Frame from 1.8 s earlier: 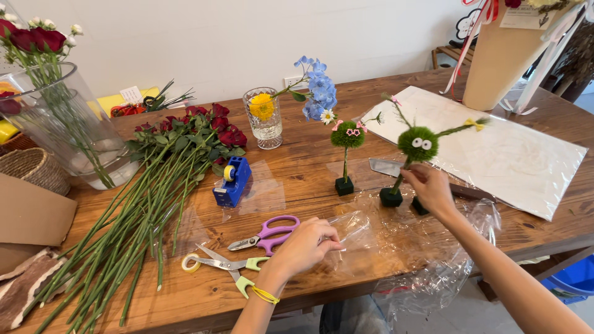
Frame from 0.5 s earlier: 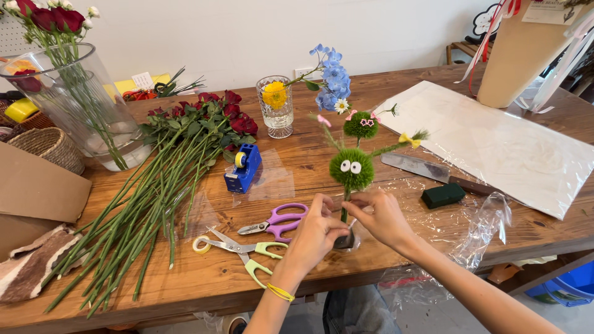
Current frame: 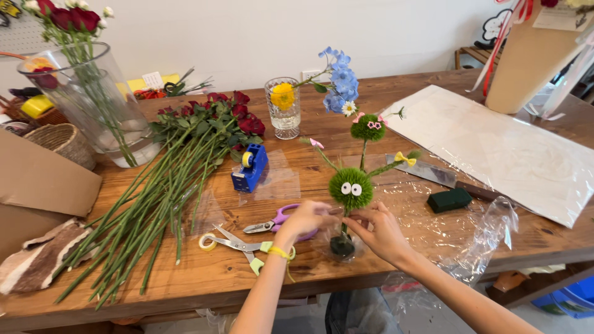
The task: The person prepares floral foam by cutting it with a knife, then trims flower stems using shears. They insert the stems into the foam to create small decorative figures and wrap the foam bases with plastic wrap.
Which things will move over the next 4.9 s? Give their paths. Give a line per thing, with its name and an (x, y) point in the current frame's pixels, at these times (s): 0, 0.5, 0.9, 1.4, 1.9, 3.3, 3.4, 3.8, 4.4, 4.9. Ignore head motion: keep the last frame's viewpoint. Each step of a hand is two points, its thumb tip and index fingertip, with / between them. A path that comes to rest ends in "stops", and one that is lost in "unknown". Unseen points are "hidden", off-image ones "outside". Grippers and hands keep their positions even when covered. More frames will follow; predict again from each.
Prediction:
green pompom flower figure with googly eyes and yellow bow: (350, 197) (345, 197) (348, 185) (348, 191) (346, 191) (352, 200) (352, 206) (340, 191) (344, 166) (352, 199)
small clear plastic wrap piece: (343, 243) (341, 232) (344, 231) (345, 233) (348, 230) (345, 229) (344, 230) (344, 225) (347, 224) (344, 232)
left hand: (337, 220)/(333, 209) (337, 205)/(339, 207) (322, 212)/(319, 184) (339, 219)/(330, 199) (352, 212)/(341, 194) (345, 209)/(336, 190) (330, 214)/(321, 185) (341, 222)/(332, 217) (342, 224)/(339, 219) (344, 225)/(342, 214)
right hand: (346, 220)/(349, 216) (345, 218)/(351, 220) (341, 209)/(346, 204) (383, 207)/(376, 190) (357, 243)/(362, 237) (342, 238)/(348, 217) (347, 235)/(356, 223) (345, 219)/(348, 212) (345, 221)/(349, 209) (348, 233)/(349, 216)

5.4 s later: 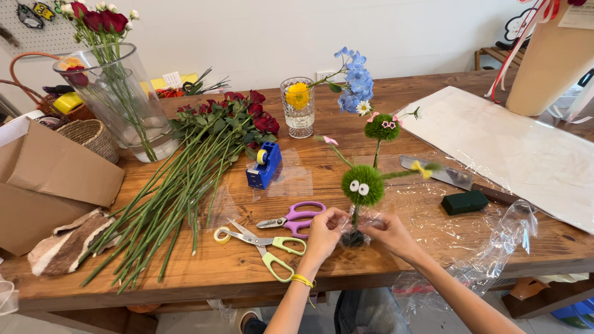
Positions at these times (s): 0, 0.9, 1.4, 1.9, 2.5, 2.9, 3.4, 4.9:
green pompom flower figure with googly eyes and yellow bow: (361, 193) (368, 186) (364, 185) (442, 171) outside outside outside outside
small clear plastic wrap piece: (355, 232) (356, 230) (347, 228) (401, 221) outside outside outside (538, 248)
large clear plastic wrap sheet: (467, 239) (467, 239) (467, 239) (467, 239) (467, 239) (467, 239) (454, 232) (431, 196)
left hand: (349, 224)/(351, 216) (357, 216)/(355, 210) (351, 215)/(349, 208) (410, 208)/(410, 196) outside outside (555, 266)/(551, 227) (441, 202)/(437, 198)
right hand: (352, 229)/(349, 215) (365, 223)/(360, 216) (354, 221)/(351, 210) (405, 211)/(408, 207) outside outside outside (546, 241)/(543, 240)

